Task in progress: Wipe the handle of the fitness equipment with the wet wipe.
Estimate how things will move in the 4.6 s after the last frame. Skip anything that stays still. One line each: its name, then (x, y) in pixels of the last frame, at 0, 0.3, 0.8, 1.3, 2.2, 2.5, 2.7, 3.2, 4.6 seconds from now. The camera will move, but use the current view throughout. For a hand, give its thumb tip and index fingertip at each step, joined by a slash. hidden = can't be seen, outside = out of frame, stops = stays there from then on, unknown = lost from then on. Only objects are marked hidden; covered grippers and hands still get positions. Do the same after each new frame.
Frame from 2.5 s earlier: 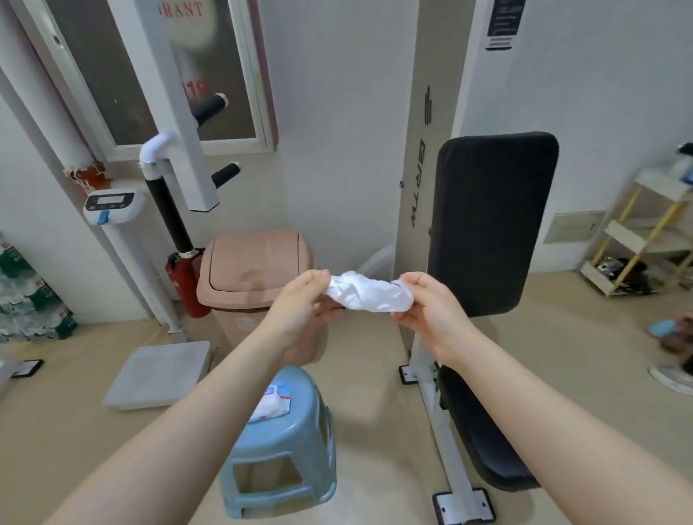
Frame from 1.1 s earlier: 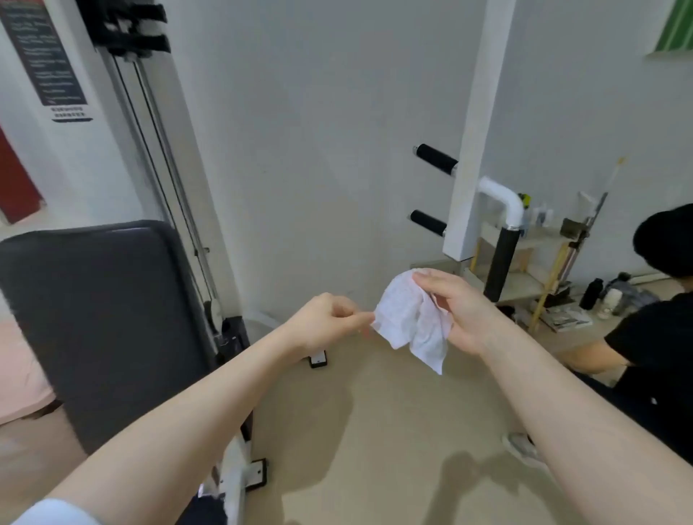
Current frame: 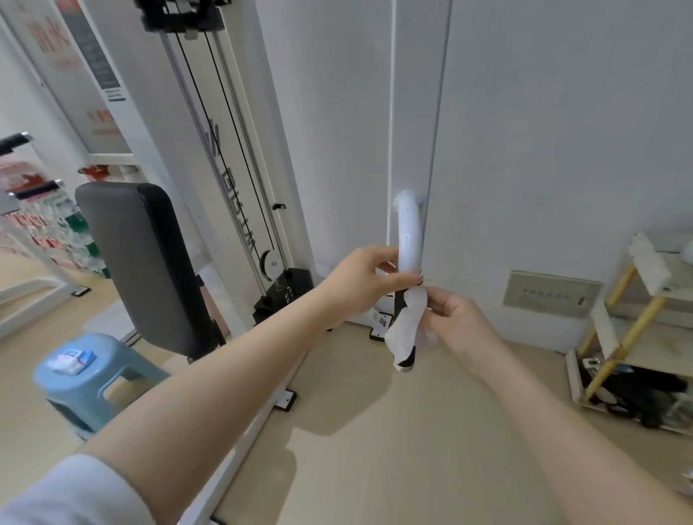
white wet wipe: (406, 325) (375, 329) (380, 310) (360, 340) (393, 295) (392, 296) (400, 326) (387, 300) (385, 307)
left hand: (420, 275)/(421, 274) (402, 271)/(402, 257) (406, 264)/(399, 248) (384, 264)/(383, 250) (397, 268)/(393, 249) (398, 270)/(396, 248) (398, 267)/(398, 245) (389, 262)/(380, 255) (395, 262)/(393, 249)
right hand: (407, 308)/(395, 294) (374, 335)/(370, 324) (374, 296)/(375, 287) (356, 339)/(354, 322) (386, 276)/(370, 275) (386, 288)/(367, 287) (385, 309)/(371, 312) (383, 321)/(368, 324) (373, 293)/(357, 294)

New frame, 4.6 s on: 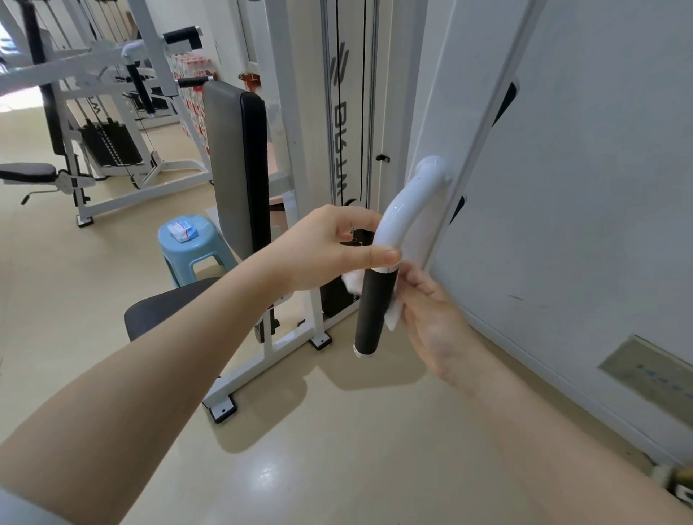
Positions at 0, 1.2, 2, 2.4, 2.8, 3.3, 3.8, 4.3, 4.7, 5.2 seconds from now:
white wet wipe: (394, 303) (372, 323) (361, 345) (359, 322) (357, 298) (419, 354) (407, 310) (381, 320) (337, 279) (316, 270)
left hand: (405, 255)/(413, 238) (393, 253)/(404, 235) (403, 263)/(412, 248) (413, 260)/(419, 258) (420, 265)/(426, 260) (417, 262)/(424, 252) (417, 263)/(421, 256) (393, 251)/(390, 239) (352, 235)/(353, 201) (395, 178)/(395, 191)
right hand: (389, 281)/(369, 274) (376, 308)/(365, 269) (356, 332)/(362, 318) (404, 295)/(396, 294) (390, 329)/(378, 327) (414, 345)/(398, 340) (393, 292)/(374, 296) (367, 309)/(350, 310) (330, 269)/(338, 238) (314, 255)/(333, 264)

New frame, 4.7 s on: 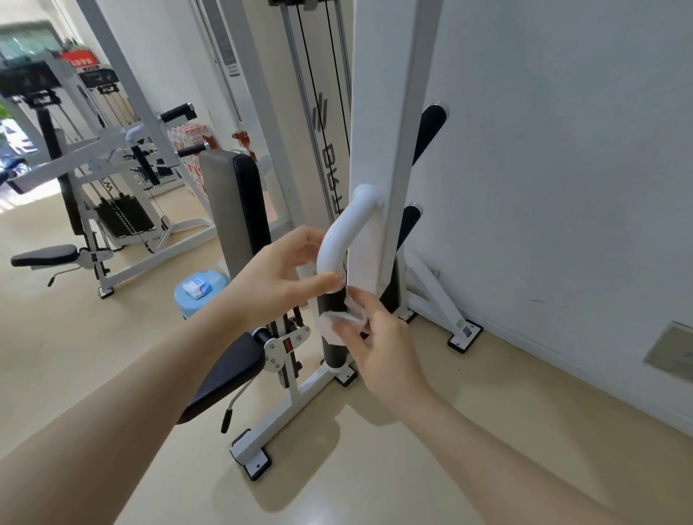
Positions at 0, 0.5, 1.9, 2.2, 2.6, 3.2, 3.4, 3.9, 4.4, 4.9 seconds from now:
white wet wipe: (342, 323) (320, 317) (387, 205) (388, 224) (389, 248) (411, 217) (387, 215) (396, 216) (425, 210) (431, 232)
left hand: (346, 282)/(345, 247) (379, 220)/(384, 229) (375, 206)/(377, 211) (377, 209)/(379, 210) (380, 216)/(378, 218) (370, 226)/(370, 228) (382, 228)/(376, 233) (397, 228)/(386, 238) (409, 235)/(398, 246) (409, 238)/(397, 250)
right hand: (333, 315)/(337, 282) (316, 302)/(335, 309) (381, 228)/(370, 240) (379, 245)/(366, 236) (384, 243)/(374, 236) (415, 215)/(404, 206) (390, 240)/(375, 237) (399, 244)/(380, 243) (433, 233)/(422, 207) (416, 239)/(403, 245)

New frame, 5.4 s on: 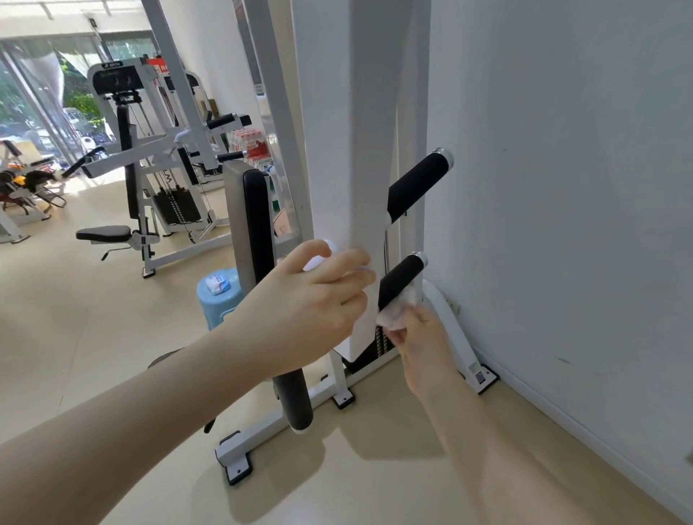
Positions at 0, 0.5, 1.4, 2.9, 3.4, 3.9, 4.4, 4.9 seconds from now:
white wet wipe: (401, 307) (379, 285) (432, 162) (422, 170) (426, 205) (418, 209) (410, 214) (413, 205)
left hand: (346, 296)/(343, 301) (369, 206)/(373, 216) (369, 213)/(379, 186) (382, 219)/(387, 184) (383, 220)/(389, 185) (384, 217)/(386, 184) stops
right hand: (399, 302)/(387, 294) (378, 301)/(365, 277) (415, 191)/(398, 164) (421, 201)/(405, 173) (418, 205)/(416, 191) (394, 230)/(392, 221) (410, 207)/(405, 208) (393, 190)/(385, 188)

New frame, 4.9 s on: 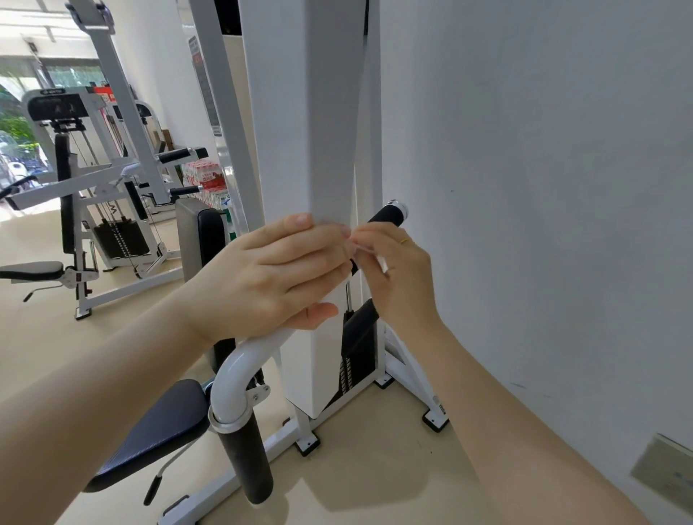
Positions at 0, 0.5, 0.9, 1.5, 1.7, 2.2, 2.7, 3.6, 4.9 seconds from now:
white wet wipe: (374, 258) (371, 230) (369, 211) (403, 226) (379, 260) (391, 256) (409, 311) outside outside
left hand: (342, 278)/(344, 242) (348, 283)/(350, 245) (350, 284)/(352, 245) (349, 279)/(350, 244) (350, 279)/(350, 243) (353, 285)/(354, 253) (339, 330)/(376, 308) outside outside
right hand: (354, 244)/(346, 240) (355, 225)/(358, 243) (378, 207)/(368, 228) (402, 237)/(400, 244) (366, 258)/(360, 242) (391, 246)/(385, 242) (415, 296)/(424, 326) outside outside

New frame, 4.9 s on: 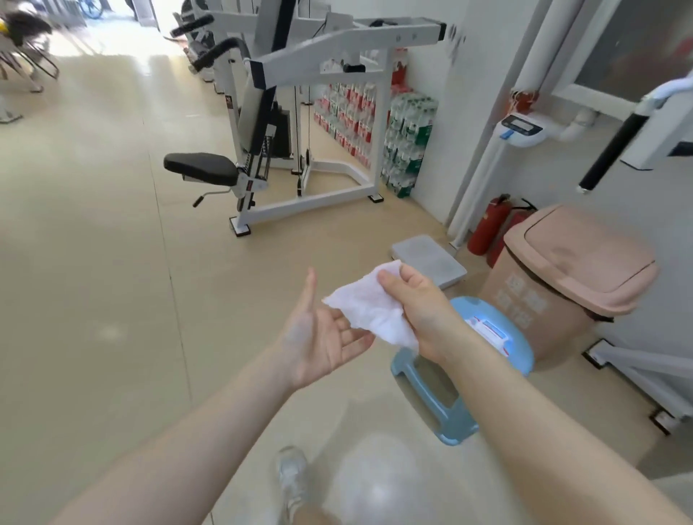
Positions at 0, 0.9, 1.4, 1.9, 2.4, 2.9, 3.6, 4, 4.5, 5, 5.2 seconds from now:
white wet wipe: (375, 305) (205, 91) (219, 58) (240, 52) (248, 55) (249, 56) (245, 48) (226, 48) (224, 55) (225, 43) (226, 50)
left hand: (314, 266)/(370, 294) (190, 100)/(191, 94) (214, 55)/(214, 48) (236, 46)/(245, 39) (236, 42)/(241, 41) (236, 40)/(239, 40) (235, 42)/(241, 41) (215, 49)/(218, 47) (216, 51)/(220, 53) (214, 54)/(222, 50) (211, 54)/(225, 45)
right hand: (377, 277)/(370, 281) (218, 81)/(210, 88) (222, 55)/(224, 57) (232, 55)/(240, 60) (247, 61)/(253, 56) (248, 57)/(253, 54) (244, 52)/(247, 48) (231, 39)/(233, 52) (233, 55)/(228, 46) (223, 36)/(228, 48) (220, 47)/(225, 58)

